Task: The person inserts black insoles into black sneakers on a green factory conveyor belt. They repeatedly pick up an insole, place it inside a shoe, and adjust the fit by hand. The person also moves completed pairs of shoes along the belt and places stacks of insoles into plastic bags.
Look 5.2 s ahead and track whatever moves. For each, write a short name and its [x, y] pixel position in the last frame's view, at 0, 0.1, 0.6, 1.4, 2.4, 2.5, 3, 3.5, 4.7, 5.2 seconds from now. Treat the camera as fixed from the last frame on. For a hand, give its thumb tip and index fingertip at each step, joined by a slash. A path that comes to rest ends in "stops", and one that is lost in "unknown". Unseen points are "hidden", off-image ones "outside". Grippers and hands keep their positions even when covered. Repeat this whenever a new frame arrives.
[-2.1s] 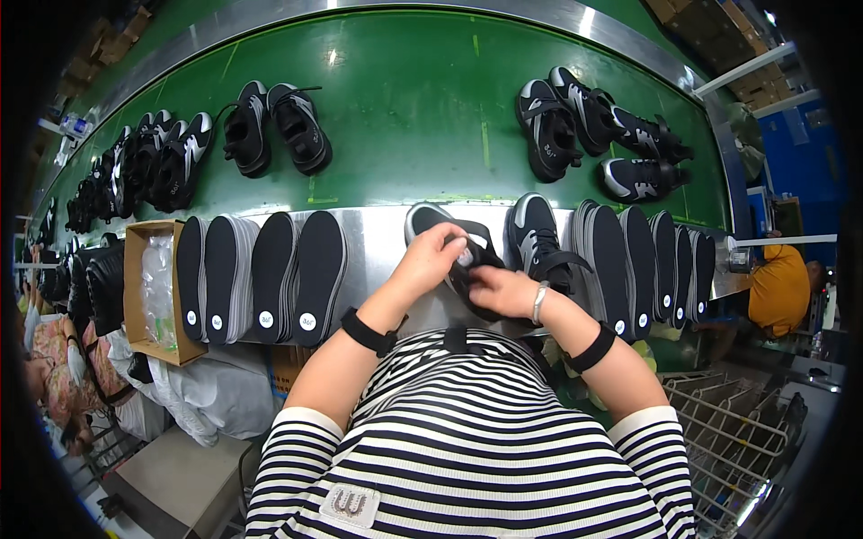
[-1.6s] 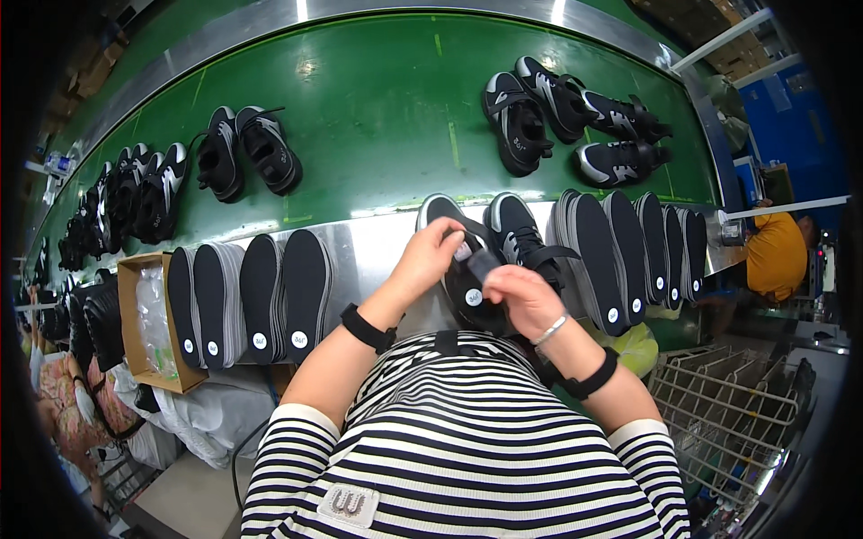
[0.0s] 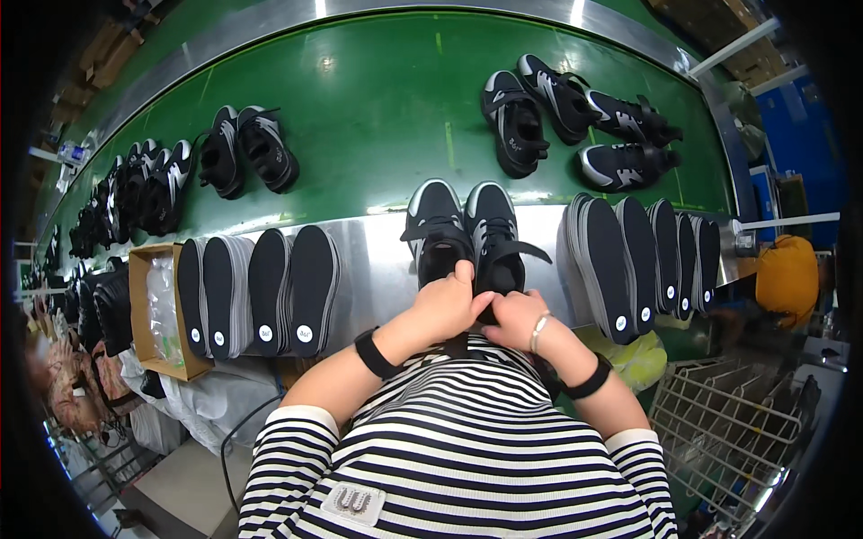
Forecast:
black and grey sneaker: [440, 243] [440, 233] [400, 162] [360, 120] stops
black and grey sneaker: [495, 243] [493, 238] [458, 196] [426, 125] stops
black and grey sneaker: [514, 124] [514, 124] [514, 124] [512, 107] [448, 233] [426, 239] [448, 248] stops
black and grey sneaker: [554, 98] [554, 98] [554, 98] [562, 93] [525, 250] [523, 253] [515, 251] [520, 264] stops
left hand: [491, 297]/[465, 278] [493, 292]/[465, 273] [424, 200]/[416, 179] [559, 138]/[569, 114] [465, 300]/[472, 278] [446, 308]/[448, 290] [514, 275]/[513, 241] [513, 239]/[512, 252] [559, 300]/[551, 285] [172, 309]/[167, 308]
right hand: [493, 333]/[497, 314] [490, 331]/[497, 318] [496, 291]/[498, 265] [521, 297]/[528, 276] [511, 286]/[528, 245] [512, 286]/[519, 250] [532, 285]/[528, 258] [534, 245]/[532, 245] [560, 284]/[562, 287] [559, 282]/[567, 275]

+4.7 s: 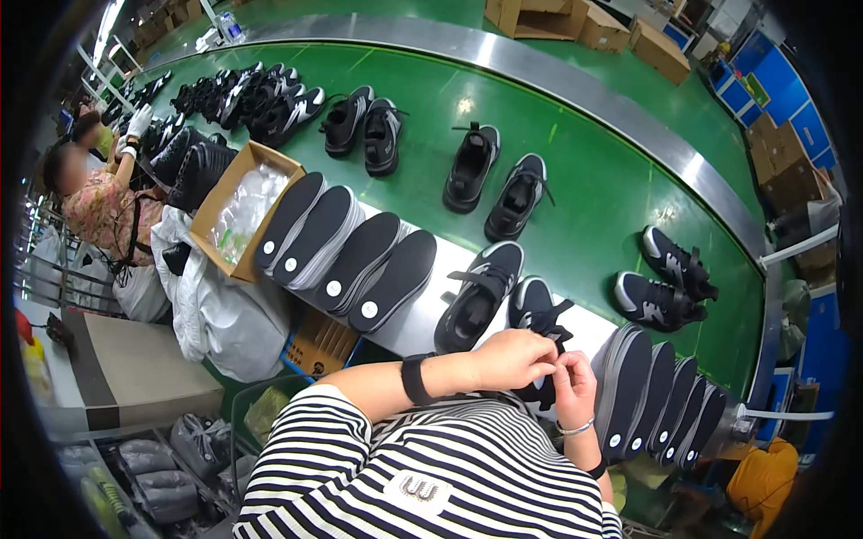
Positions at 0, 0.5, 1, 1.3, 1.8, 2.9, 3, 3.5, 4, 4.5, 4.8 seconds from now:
black and grey sneaker: [537, 330] [539, 342] [542, 342] [543, 343] [558, 336] [559, 345] [557, 344] [555, 343] [560, 354] [586, 365] [593, 366]
black insole with white sticker: [395, 280] [395, 280] [410, 271] [411, 272] [579, 332] [569, 375] [563, 370] [566, 376] [569, 381] hidden hidden
black insole with white sticker: [360, 260] [360, 260] [360, 260] [360, 260] [360, 260] [360, 260] [360, 260] [360, 260] [360, 260] [360, 260] [383, 265]
left hand: [551, 372]/[550, 360] [247, 205]/[242, 202] [413, 309]/[398, 275] [404, 304]/[391, 266] [570, 406]/[575, 382] [566, 346]/[561, 333] [567, 346]/[561, 333] [571, 350]/[565, 333] [575, 353]/[570, 337] [533, 323]/[527, 299] [377, 300]/[357, 272]
right hand: [558, 364]/[558, 367] [557, 372]/[566, 370] [559, 375]/[567, 372] [559, 376]/[566, 373] [560, 370]/[584, 358] [568, 404]/[573, 403] [561, 392]/[561, 389] [559, 384]/[557, 380] [557, 414]/[563, 400] [571, 412]/[581, 401] [590, 405]/[595, 402]

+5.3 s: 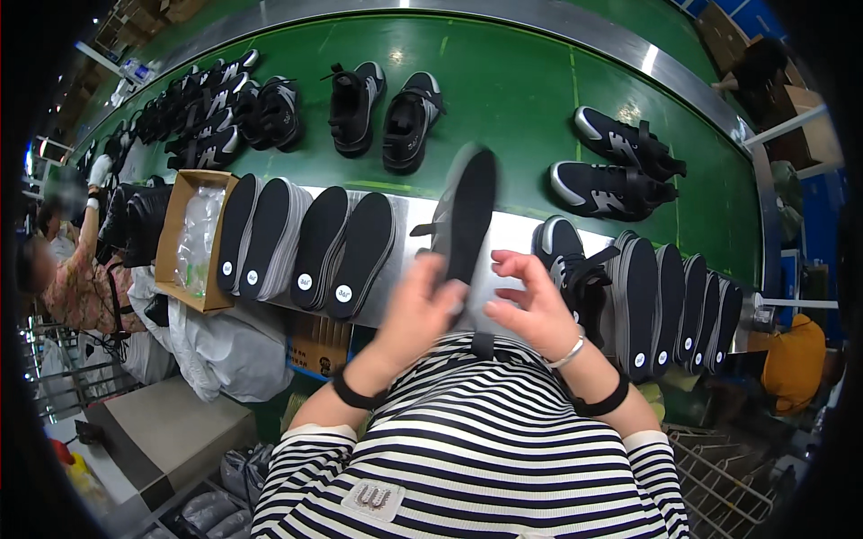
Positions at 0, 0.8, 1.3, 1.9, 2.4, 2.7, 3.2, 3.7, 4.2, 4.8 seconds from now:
black and grey sneaker: [442, 236] [495, 250] [503, 253] [507, 255] [509, 257] [519, 260] [519, 260] [533, 269] [533, 273] [524, 247]
black insole with white sticker: [467, 222] [530, 297] [509, 285] [518, 286] [525, 287] [529, 287] [535, 293] [541, 299] [545, 303] hidden
left hand: [460, 289]/[443, 267] [511, 262]/[511, 249] [508, 242]/[503, 240] [516, 244]/[511, 241] [523, 246]/[516, 241] [529, 245]/[523, 240] [528, 248]/[524, 245] [550, 256]/[544, 253] [370, 208]/[372, 202] [549, 302]/[539, 256]
right hand: [487, 307]/[503, 270] [550, 332]/[558, 332] [519, 305]/[527, 296] [518, 298]/[516, 296] [530, 306]/[528, 300] [539, 329]/[539, 321] [527, 282]/[520, 281] [585, 284]/[579, 290] [638, 297]/[637, 289] [580, 314]/[580, 300]

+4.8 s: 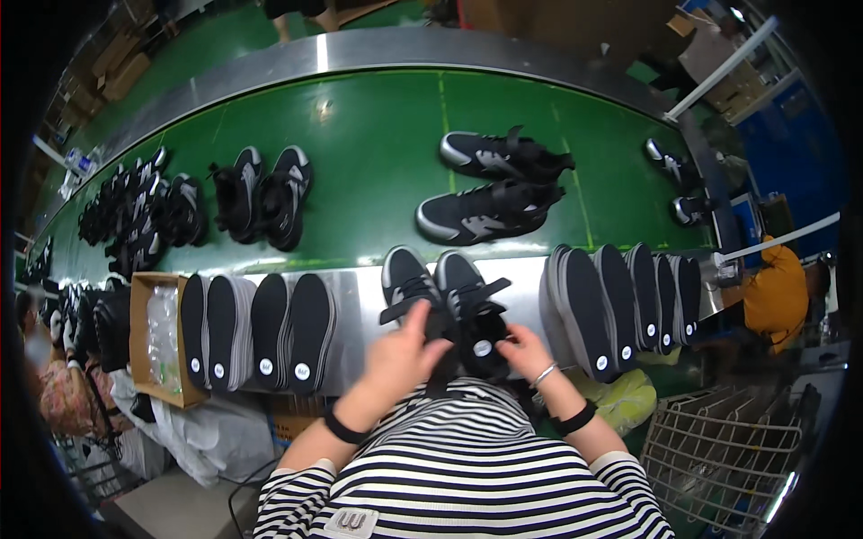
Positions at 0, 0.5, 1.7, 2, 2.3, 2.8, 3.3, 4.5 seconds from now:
black and grey sneaker: [411, 296] [406, 295] [377, 159] [377, 168] stops
black and grey sneaker: [472, 313] [474, 308] [419, 175] [414, 185] stops
black and grey sneaker: [488, 212] [488, 212] [511, 142] [465, 245] [441, 298] [415, 298] stops
black and grey sneaker: [503, 156] [503, 156] [568, 153] [535, 251] [501, 288] [505, 289] [497, 304] [494, 301]
left hand: [444, 346]/[422, 304] [445, 332]/[434, 295] [406, 189]/[396, 155] [501, 323]/[439, 270] [449, 345]/[411, 296] [503, 346]/[493, 288] [491, 299]/[484, 292] [498, 347]/[500, 342]
right hand: [497, 344]/[497, 330] [511, 318]/[510, 310] [549, 192]/[552, 186] [516, 311]/[524, 311] [491, 351]/[498, 356] [519, 327]/[516, 294] [511, 300]/[508, 291] [533, 347]/[533, 336]

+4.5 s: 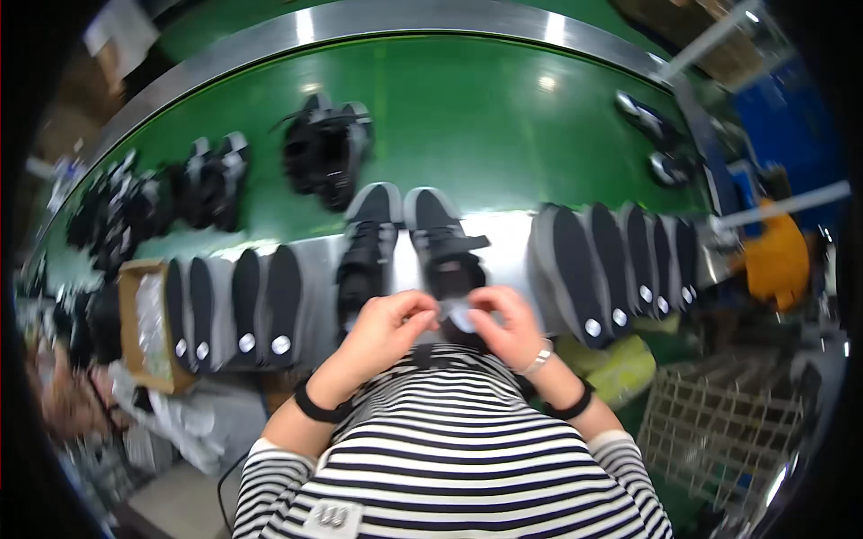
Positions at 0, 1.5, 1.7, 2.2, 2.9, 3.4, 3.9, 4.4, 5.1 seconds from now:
black insole with white sticker: hidden hidden hidden [548, 289] [548, 289] [548, 289] [539, 284] [533, 294] [528, 302]
left hand: [430, 315]/[434, 309] [373, 264]/[358, 221] [458, 356]/[467, 318] [616, 521]/[603, 526] [612, 485]/[619, 479] [570, 404]/[575, 402] [530, 282]/[544, 280] [524, 295]/[537, 292] [522, 305]/[533, 300]
right hand: [474, 315]/[474, 303] [471, 418]/[468, 418] [459, 451]/[456, 452] [455, 466]/[451, 464] [446, 434]/[448, 435] [454, 439]/[465, 442] [473, 446]/[491, 447] [480, 444]/[493, 446] [472, 443]/[480, 444]

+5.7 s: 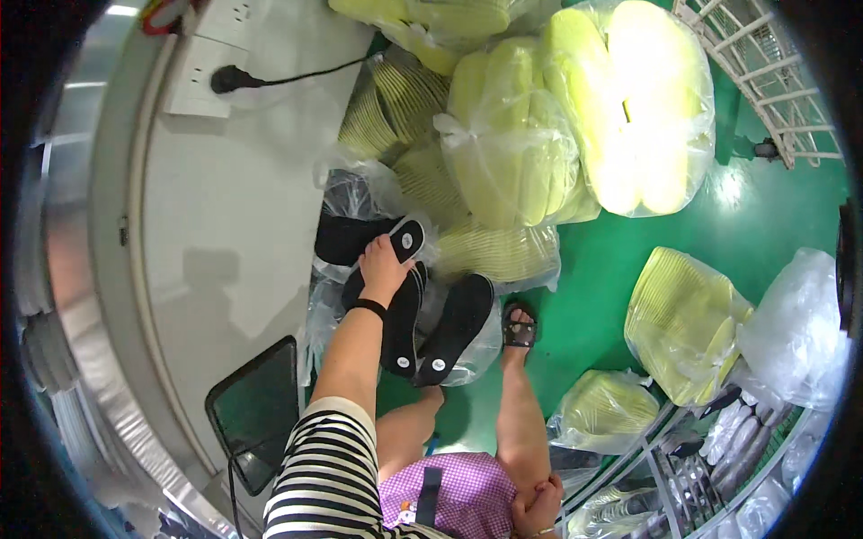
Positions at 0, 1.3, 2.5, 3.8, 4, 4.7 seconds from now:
black and grey sneaker: [174, 471] [174, 471] [174, 471] [186, 483] [192, 468] [190, 473]
black insole with white sticker: [383, 263] hidden [149, 536] [175, 532] [178, 530] [189, 520]
black insole with white sticker: [386, 267] [82, 399] hidden hidden hidden hidden
right hand: [519, 494]/[537, 482] [92, 457]/[103, 446] outside/[154, 535] outside [201, 509]/[200, 502] outside/[211, 518]

